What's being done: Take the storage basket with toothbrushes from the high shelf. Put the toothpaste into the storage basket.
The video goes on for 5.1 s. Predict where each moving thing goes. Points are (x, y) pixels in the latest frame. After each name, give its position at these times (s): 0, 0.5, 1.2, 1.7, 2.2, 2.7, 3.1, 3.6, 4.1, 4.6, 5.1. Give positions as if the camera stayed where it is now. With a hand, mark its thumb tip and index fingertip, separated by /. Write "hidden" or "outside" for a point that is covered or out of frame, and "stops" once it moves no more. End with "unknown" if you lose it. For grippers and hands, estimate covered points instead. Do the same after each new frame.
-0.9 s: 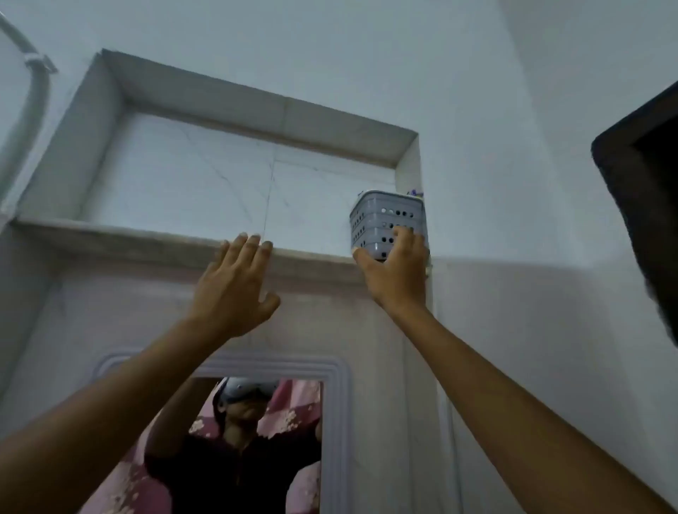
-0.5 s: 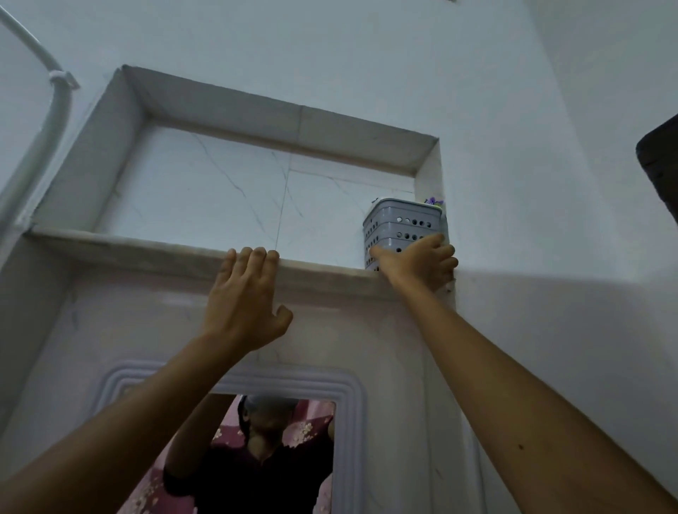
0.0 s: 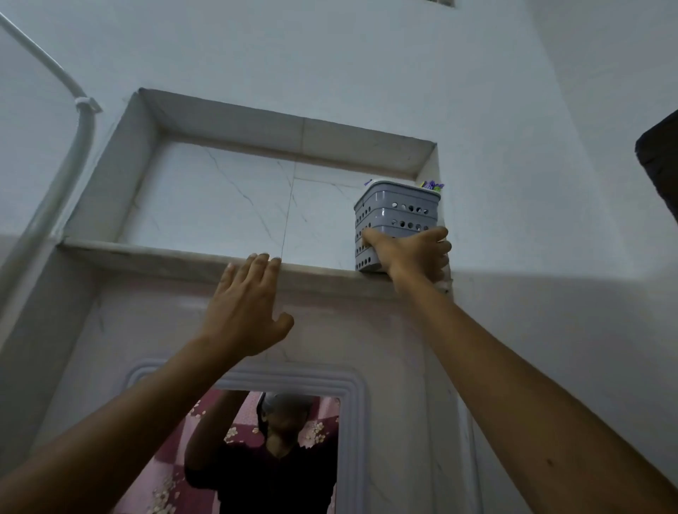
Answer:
gray perforated toothbrush basket: (396, 226) (365, 285) outside outside hidden hidden hidden hidden hidden hidden hidden
left hand: (291, 313)/(274, 256) (243, 379)/(222, 303) outside unknown
right hand: (366, 230)/(433, 231) (319, 299)/(398, 291) outside unknown

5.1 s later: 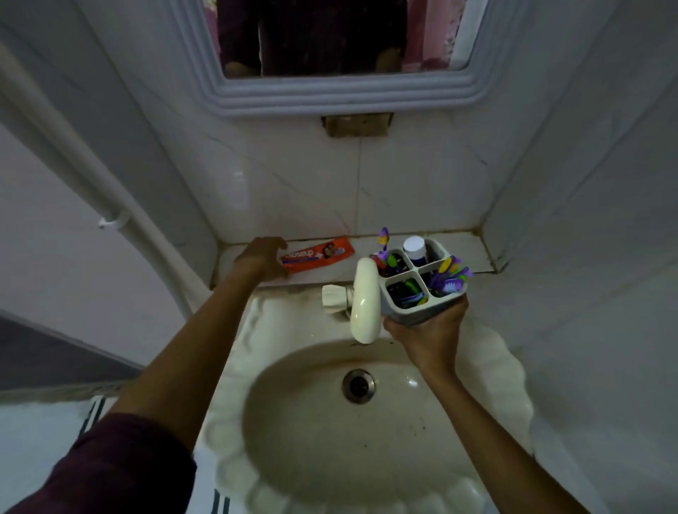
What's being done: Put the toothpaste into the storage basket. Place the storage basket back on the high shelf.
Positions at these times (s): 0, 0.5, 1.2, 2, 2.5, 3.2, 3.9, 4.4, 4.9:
gray perforated toothbrush basket: (420, 282) (417, 280) (416, 282) (417, 282) (420, 281) (479, 159) hidden hidden hidden
red Closeup toothpaste tube with red cap: (314, 254) (299, 229) (415, 266) (409, 270) (408, 267) hidden hidden hidden hidden
left hand: (291, 275)/(285, 246) (298, 217)/(288, 201) (423, 249)/(413, 221) (409, 269)/(419, 244) (412, 279)/(427, 241) (352, 78)/(335, 41) unknown
right hand: (382, 324)/(440, 288) (380, 320)/(438, 285) (377, 312)/(433, 276) (378, 317)/(442, 279) (382, 315)/(443, 281) (422, 200)/(529, 135) unknown

